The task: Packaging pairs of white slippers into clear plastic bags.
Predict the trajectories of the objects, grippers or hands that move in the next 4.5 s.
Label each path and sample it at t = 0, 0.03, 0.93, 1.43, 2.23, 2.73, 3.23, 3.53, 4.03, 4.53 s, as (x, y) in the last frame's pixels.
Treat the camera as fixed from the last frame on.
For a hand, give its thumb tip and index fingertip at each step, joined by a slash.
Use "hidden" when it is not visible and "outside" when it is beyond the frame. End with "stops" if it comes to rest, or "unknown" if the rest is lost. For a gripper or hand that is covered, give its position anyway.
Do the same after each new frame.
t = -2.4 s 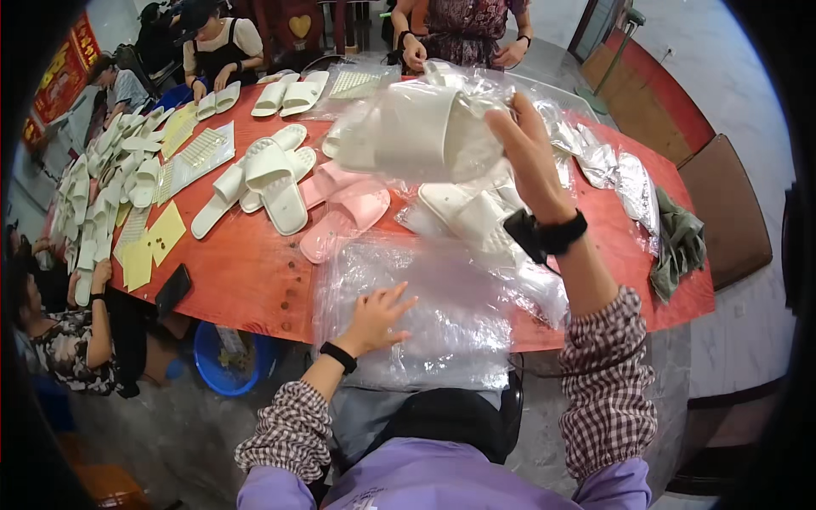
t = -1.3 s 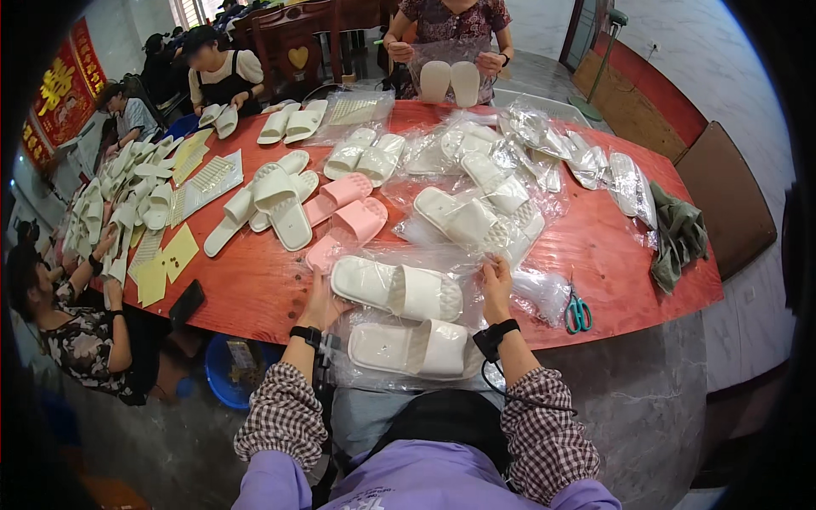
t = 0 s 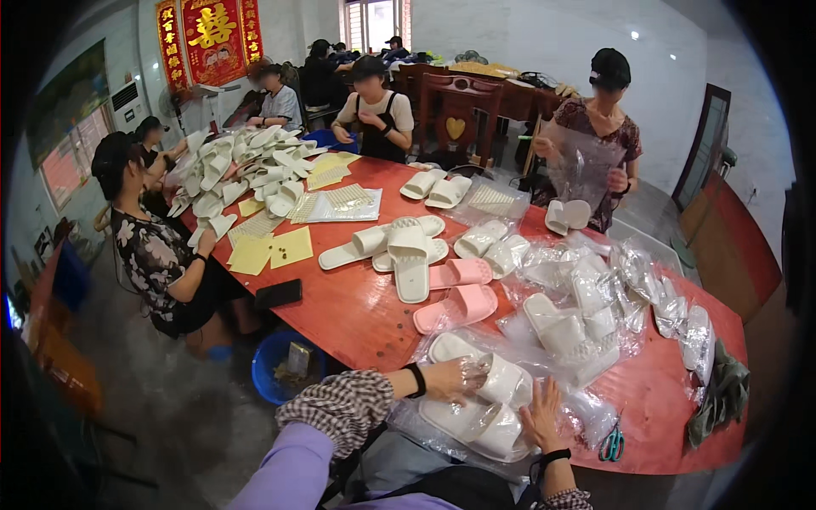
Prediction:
pair of white slippers: (482, 398) (482, 396) (427, 369) (379, 278) (369, 291) stops
pair of white slippers: (571, 312) (571, 312) (571, 312) (571, 312) (571, 312) (571, 312) (571, 312) (568, 306) (578, 293) (557, 227)
clear plastic bag: (567, 312) (567, 312) (567, 312) (567, 312) (567, 312) (567, 312) (567, 312) (565, 306) (575, 290) (551, 224)
left hand: (462, 405)/(483, 383) (465, 406)/(485, 381) (425, 371)/(433, 351) (378, 281)/(374, 272) (452, 385)/(457, 358) (472, 383)/(482, 359) (490, 409)/(502, 384) unknown
right hand: (520, 408)/(538, 379) (521, 409)/(538, 380) (505, 414)/(528, 384) (500, 418)/(526, 387) (501, 415)/(526, 383) (499, 417)/(524, 386) (601, 364)/(601, 371) (581, 357)/(587, 368) (599, 337)/(598, 337) (606, 315)/(608, 289)

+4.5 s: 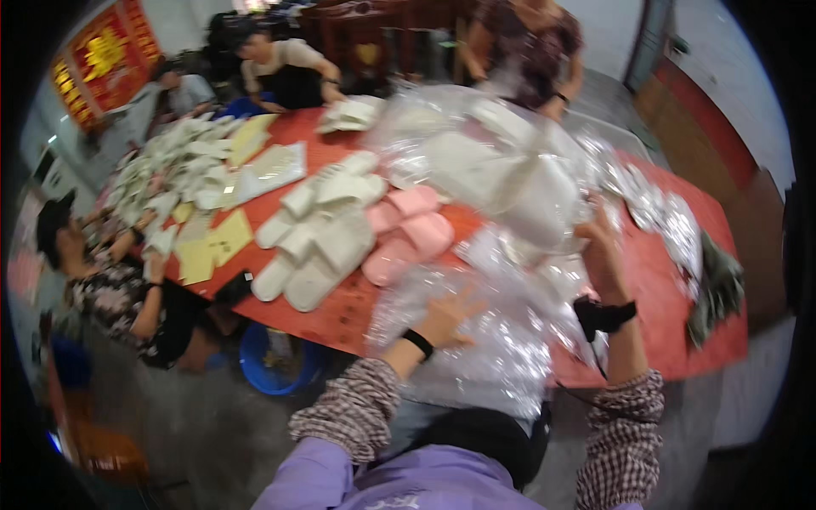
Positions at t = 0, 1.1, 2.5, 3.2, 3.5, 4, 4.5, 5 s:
pair of white slippers: (491, 166) (476, 346) (492, 343) (487, 340) (480, 343) (479, 348) (414, 316) (306, 217)
clear plastic bag: (482, 163) (465, 346) (478, 339) (474, 338) (466, 340) (465, 337) (467, 335) (459, 330)
left hand: (471, 343)/(488, 303) (467, 306)/(467, 297) (427, 320)/(417, 313) (462, 303)/(466, 291) (445, 331)/(442, 325) (452, 362)/(453, 325) (369, 325)/(367, 302) (409, 288)/(402, 250)
right hand: (583, 236)/(582, 203) (524, 320)/(519, 330) (518, 339)/(534, 310) (523, 344)/(539, 316) (522, 338)/(535, 311) (523, 336)/(535, 310) (515, 342)/(530, 315) (505, 346)/(524, 315)

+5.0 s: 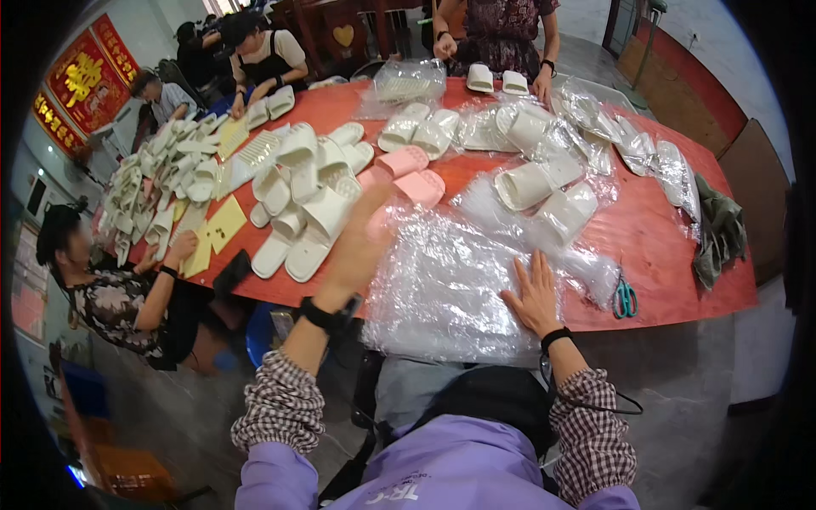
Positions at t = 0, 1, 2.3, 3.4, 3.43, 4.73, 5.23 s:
pair of white slippers: (551, 196) (537, 191) (492, 271) (479, 278) (479, 277) (472, 280) (480, 282)
clear plastic bag: (548, 199) (535, 194) (489, 273) (468, 280) (468, 279) (460, 283) (463, 285)
left hand: (392, 237)/(380, 199) (466, 316)/(464, 271) (441, 287)/(442, 270) (407, 302)/(388, 259) (407, 300)/(387, 255) (434, 313)/(458, 273) (473, 299)/(491, 280)
right hand: (503, 294)/(516, 259) (547, 198)/(560, 196) (555, 254)/(562, 239) (535, 255)/(534, 239) (544, 249)/(545, 236) (516, 300)/(533, 264) (513, 313)/(532, 274)

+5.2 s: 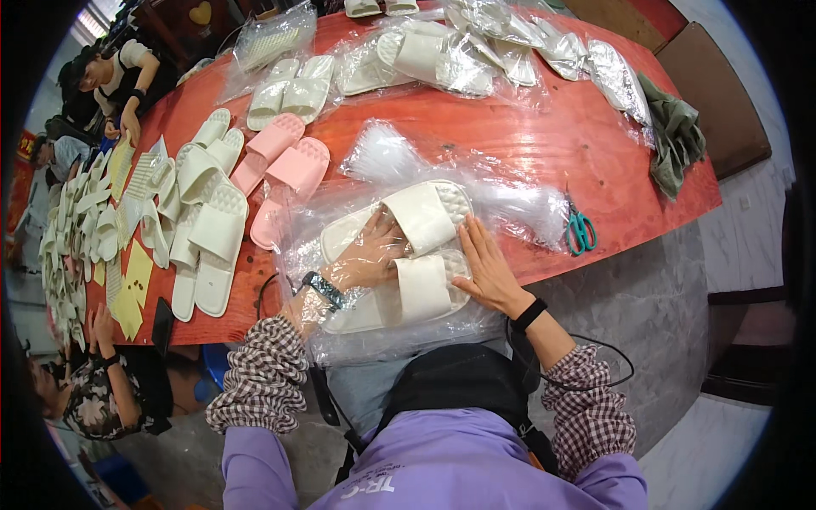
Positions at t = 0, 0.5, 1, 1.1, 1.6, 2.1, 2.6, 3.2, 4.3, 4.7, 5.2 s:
pair of white slippers: (402, 255) (351, 266) (226, 316) (202, 330) (383, 303) (376, 275) stops
left hand: (401, 271)/(416, 245) (336, 277)/(352, 260) (221, 328)/(217, 307) (194, 343)/(187, 321) (384, 296)/(350, 253) (380, 297)/(350, 264) (387, 298)/(353, 266) (392, 280)/(358, 257) (389, 279)/(354, 256) (452, 386)/(458, 349) (390, 370)/(388, 363)

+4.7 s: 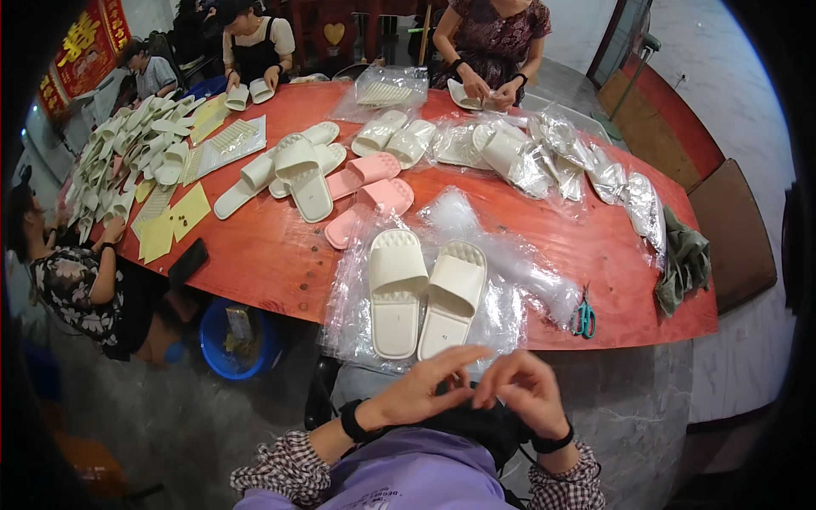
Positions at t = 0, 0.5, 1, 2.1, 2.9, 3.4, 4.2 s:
left hand: (470, 390)/(486, 356) (417, 369)/(420, 360) (396, 359)/(396, 353) (397, 321)/(392, 320) (406, 311)/(402, 299) (417, 309)/(403, 286) (409, 255)/(412, 247)
right hand: (500, 393)/(498, 391) (584, 348)/(578, 351) (449, 343)/(450, 322) (430, 335)/(438, 300) (474, 236)/(474, 235) (387, 245)/(383, 241) (422, 268)/(416, 252)

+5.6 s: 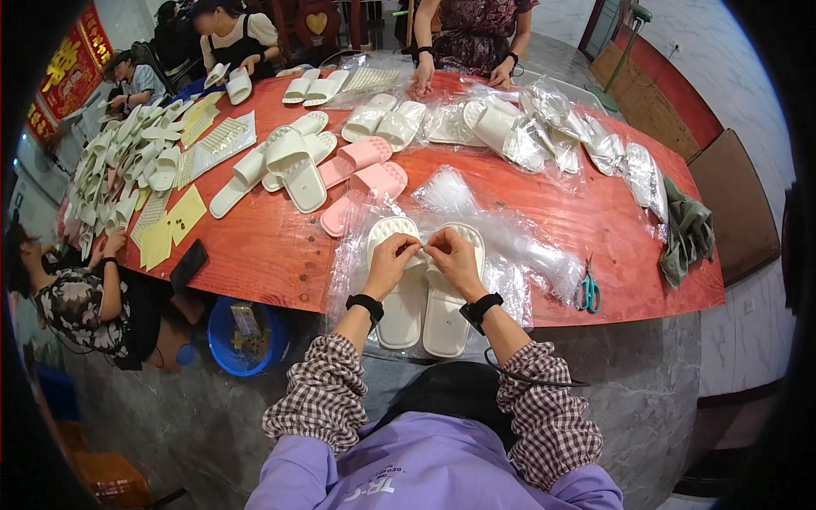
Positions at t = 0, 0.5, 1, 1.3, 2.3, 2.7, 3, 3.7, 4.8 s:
pair of white slippers: (425, 287) (425, 287) (425, 287) (424, 279) (263, 236) stops
left hand: (416, 247)/(418, 246) (418, 250)/(418, 249) (418, 293)/(419, 270) (439, 292)/(430, 273) (379, 266)/(379, 238) (383, 288)/(365, 254) (379, 284)/(360, 248) (374, 283)/(366, 248) (386, 314)/(395, 283)
right hand: (427, 248)/(431, 246) (427, 252)/(432, 248) (489, 261)/(488, 252) (480, 285)/(486, 255) (472, 287)/(488, 255) (499, 273)/(504, 255) (450, 233)/(449, 210) (397, 242)/(393, 209) (528, 174)/(529, 152)

